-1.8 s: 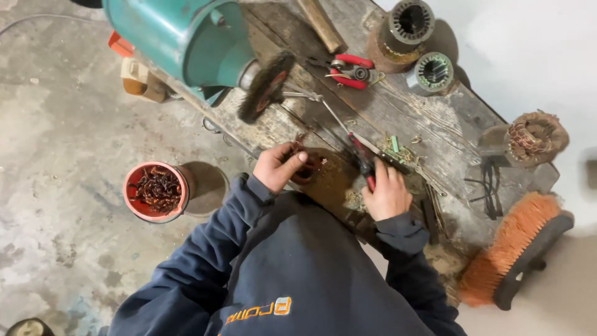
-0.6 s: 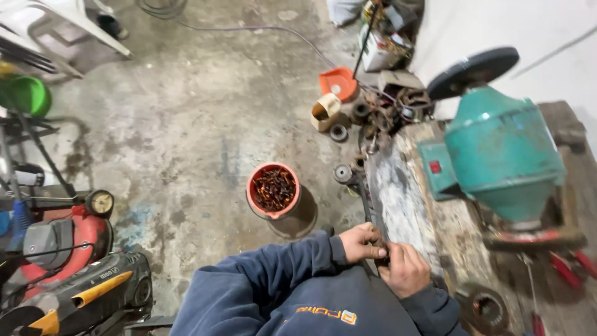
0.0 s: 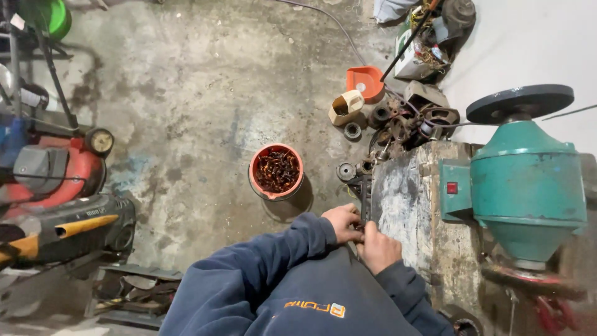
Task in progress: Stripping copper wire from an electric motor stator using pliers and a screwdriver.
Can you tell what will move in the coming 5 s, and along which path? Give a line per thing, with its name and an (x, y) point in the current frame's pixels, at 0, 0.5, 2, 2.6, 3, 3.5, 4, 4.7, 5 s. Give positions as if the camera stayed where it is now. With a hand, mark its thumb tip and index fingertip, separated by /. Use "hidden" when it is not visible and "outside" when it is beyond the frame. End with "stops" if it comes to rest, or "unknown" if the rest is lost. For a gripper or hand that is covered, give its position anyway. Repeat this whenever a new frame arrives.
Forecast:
copper wire bundle: (359, 229) (349, 228) (310, 207) (304, 207) (295, 204) (307, 203) (303, 192) (254, 159) hidden
left hand: (362, 240)/(359, 229) (350, 233)/(351, 225) (313, 216)/(317, 221) (297, 206)/(302, 198) (289, 214)/(298, 203) (301, 210)/(301, 203) (293, 195)/(301, 184) (262, 166)/(258, 159) (285, 189)/(285, 185)
right hand: (360, 241)/(369, 232) (341, 236)/(351, 223) (313, 216)/(316, 192) (308, 205)/(318, 211) (302, 209)/(310, 210) (307, 208)/(317, 206) (310, 191)/(309, 207) (333, 209)/(331, 205) (344, 213)/(343, 207)

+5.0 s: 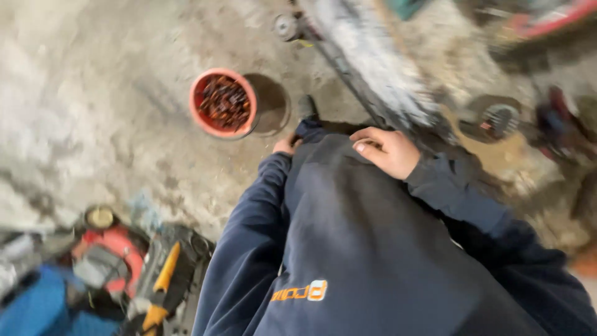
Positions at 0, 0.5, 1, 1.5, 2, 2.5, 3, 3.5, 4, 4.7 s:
cylindrical motor stator: (493, 119) (493, 119) (501, 110) (501, 107) (496, 112) (494, 116) (499, 113) (486, 123) (495, 130) (493, 141)
red-handled screwdriver: (552, 101) (552, 101) (552, 101) (552, 101) (552, 101) (553, 94) (587, 166) (475, 185) (459, 177) (441, 176)
left hand: (299, 139)/(296, 135) (363, 118)/(369, 102) (459, 123)/(478, 74) (460, 118)/(480, 77) (458, 132)/(484, 82) (449, 136)/(485, 84) (454, 133)/(494, 83) (442, 136)/(489, 90) (449, 137)/(497, 108) (449, 142)/(502, 117)
right hand: (360, 147)/(355, 139) (466, 146)/(479, 134) (463, 129)/(512, 81) (461, 124)/(500, 82) (521, 115)/(534, 103) (525, 103)/(540, 99) (554, 174)/(562, 165) (453, 197)/(461, 183) (433, 189)/(449, 177) (420, 186)/(431, 175)

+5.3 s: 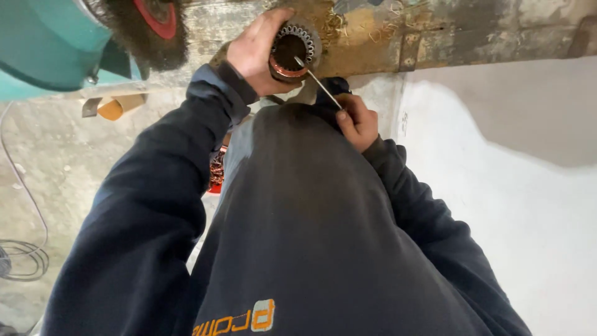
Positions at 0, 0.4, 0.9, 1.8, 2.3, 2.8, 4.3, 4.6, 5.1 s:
cylindrical motor stator: (292, 52) (289, 61) (291, 56) (290, 38) (288, 35) (291, 28) (291, 63) (292, 50) (236, 48)
red-handled screwdriver: (333, 100) (311, 98) (298, 92) (239, 67) (384, 65) outside outside stops
copper wire bundle: hidden hidden hidden (273, 22) (273, 22) (273, 22) hidden (329, 42) (273, 85)
left hand: (299, 80)/(288, 14) (299, 86)/(288, 20) (303, 89)/(275, 12) (293, 53)/(262, 7) (309, 70)/(264, 4) (328, 50)/(265, 11) (301, 45)/(292, 12) (303, 51)/(287, 21) (299, 106)/(295, 96)
right hand: (339, 112)/(336, 99) (320, 111)/(314, 114) (299, 108)/(296, 121) (268, 45)/(246, 70) (383, 97)/(400, 107) outside (260, 44)/(290, 47) outside/(352, 4) (264, 100)/(298, 89)

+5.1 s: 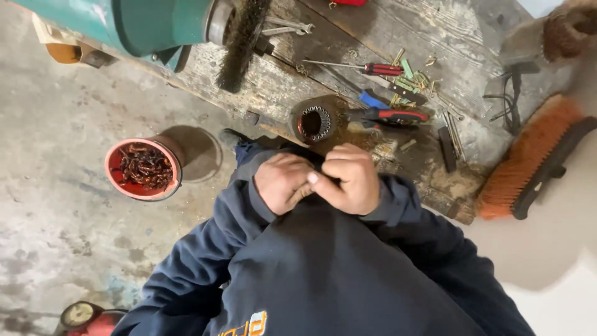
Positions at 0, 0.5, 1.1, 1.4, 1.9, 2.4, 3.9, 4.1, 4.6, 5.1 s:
copper wire bundle: (337, 179) (291, 181) (287, 182) (278, 193) (279, 203) (271, 188) (264, 202) (258, 207) hidden hidden
left hand: (317, 185)/(313, 175) (304, 192)/(309, 183) (305, 180)/(304, 165) (295, 195)/(295, 175) (287, 194)/(300, 176) (293, 193)/(296, 175) (267, 229)/(253, 227) (260, 217)/(256, 212) (196, 189)/(198, 186) (209, 176)/(204, 173)
right hand: (308, 176)/(335, 180) (273, 189)/(279, 164) (256, 194)/(260, 178) (257, 204)/(263, 183) (271, 217)/(259, 188) (282, 202)/(272, 170) (292, 203)/(298, 198) (283, 201)/(283, 187) (269, 183)/(253, 157) (291, 189)/(287, 173)

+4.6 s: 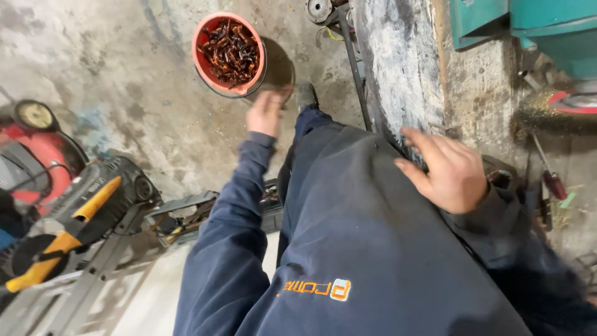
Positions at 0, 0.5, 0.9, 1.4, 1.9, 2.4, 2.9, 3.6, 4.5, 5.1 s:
cylindrical motor stator: (499, 177) (499, 177) (499, 177) (491, 152) (484, 154) (497, 159) (496, 159) (503, 191) (496, 197) (498, 194)
red and black pliers: (474, 185) (474, 185) (474, 185) (474, 185) (474, 185) (474, 185) (474, 185) (461, 187) (447, 200) (420, 200)
left hand: (279, 100)/(279, 98) (271, 92)/(267, 85) (351, 117)/(356, 108) (435, 152)/(467, 115) (424, 159)/(455, 115) (443, 162)/(478, 124) (443, 164)/(474, 124) (428, 179)/(497, 152) (423, 181)/(487, 167) (428, 178)/(490, 161)
right hand: (398, 163)/(406, 130) (398, 179)/(403, 164) (448, 179)/(466, 171) (436, 144)/(491, 127) (456, 147)/(490, 130) (451, 149)/(462, 158) (446, 143)/(451, 151) (476, 212)/(497, 209) (462, 218)/(476, 211) (425, 224)/(444, 214)

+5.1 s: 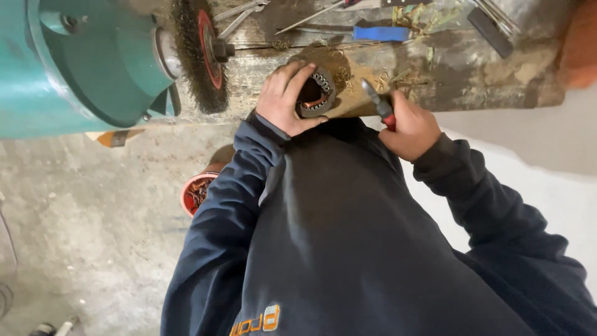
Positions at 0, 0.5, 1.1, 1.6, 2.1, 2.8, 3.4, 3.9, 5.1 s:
cylindrical motor stator: (315, 91) (313, 91) (311, 94) (303, 112) (308, 102) (303, 98) (297, 100) (297, 104) (303, 105)
red and black pliers: (382, 105) (358, 104) (349, 114) (333, 136) (341, 124) (334, 122) (325, 129) (325, 133) (339, 136)
left hand: (322, 120)/(310, 64) (317, 118)/(309, 63) (316, 120)/(307, 61) (304, 131)/(312, 79) (306, 126)/(316, 72) (304, 125)/(306, 70) (292, 122)/(304, 67) (301, 128)/(308, 82) (305, 125)/(309, 81)
right hand: (384, 130)/(386, 102) (379, 110)/(375, 75) (351, 120)/(367, 104) (330, 146)/(346, 130) (340, 136)/(358, 107) (332, 132)/(349, 107) (330, 146)/(342, 113) (331, 146)/(339, 114) (349, 154)/(352, 127)

